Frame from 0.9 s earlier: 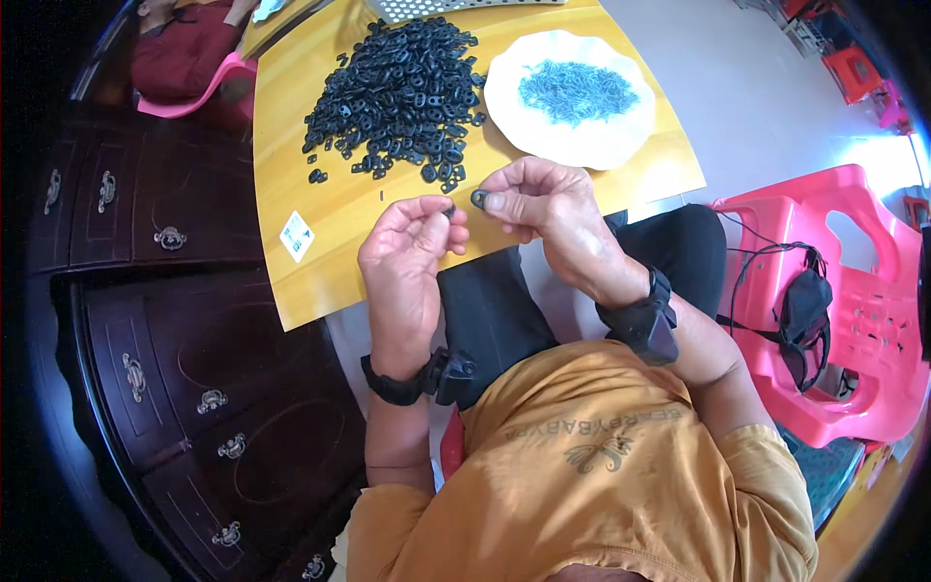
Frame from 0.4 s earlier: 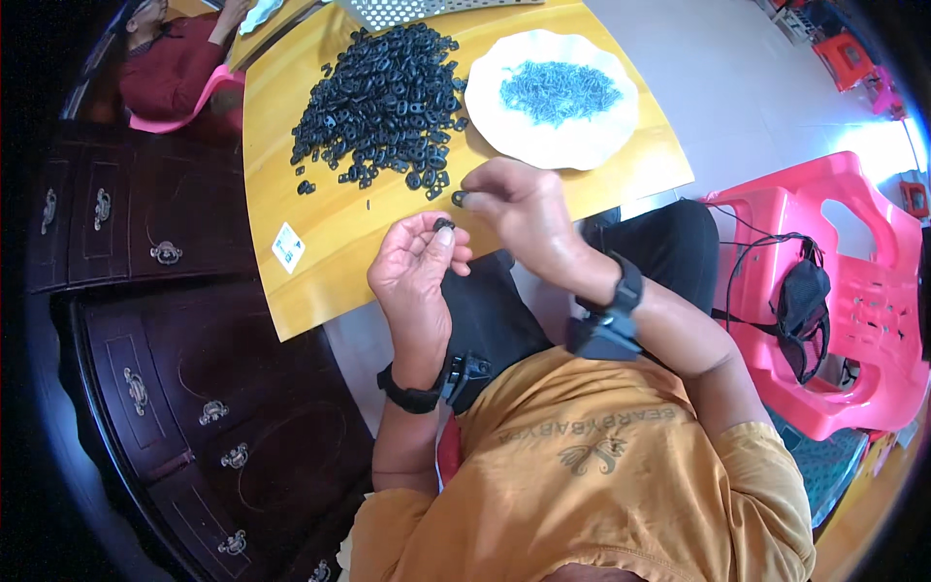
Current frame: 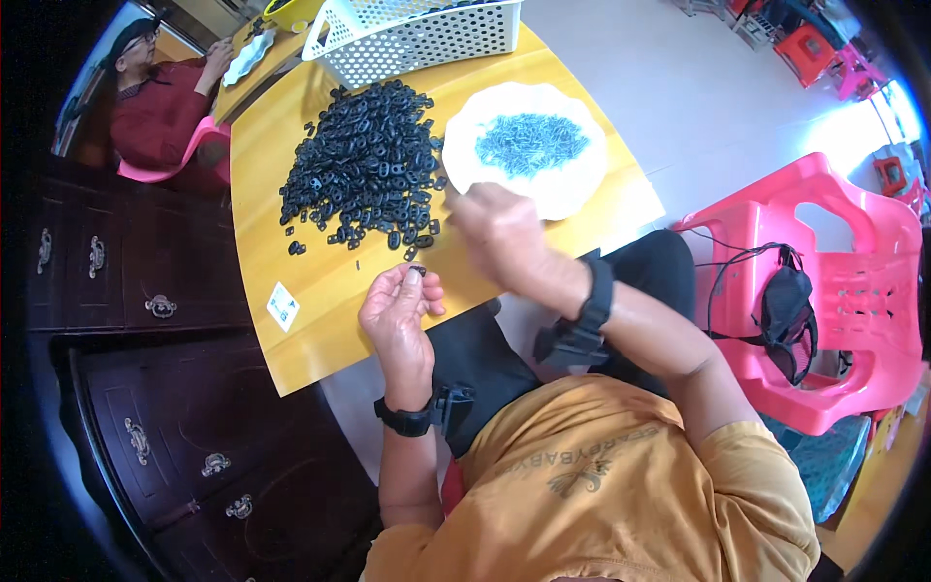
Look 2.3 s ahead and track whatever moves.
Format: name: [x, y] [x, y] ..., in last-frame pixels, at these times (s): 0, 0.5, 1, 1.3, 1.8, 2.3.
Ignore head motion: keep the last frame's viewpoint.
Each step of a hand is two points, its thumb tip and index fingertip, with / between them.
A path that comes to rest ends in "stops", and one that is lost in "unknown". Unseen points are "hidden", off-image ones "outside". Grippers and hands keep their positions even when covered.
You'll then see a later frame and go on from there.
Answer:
right hand: [465, 227]/[462, 216] [537, 174]/[520, 166] [530, 180]/[517, 176] [518, 182]/[515, 181] [550, 178]/[538, 172] [524, 195]/[512, 186]

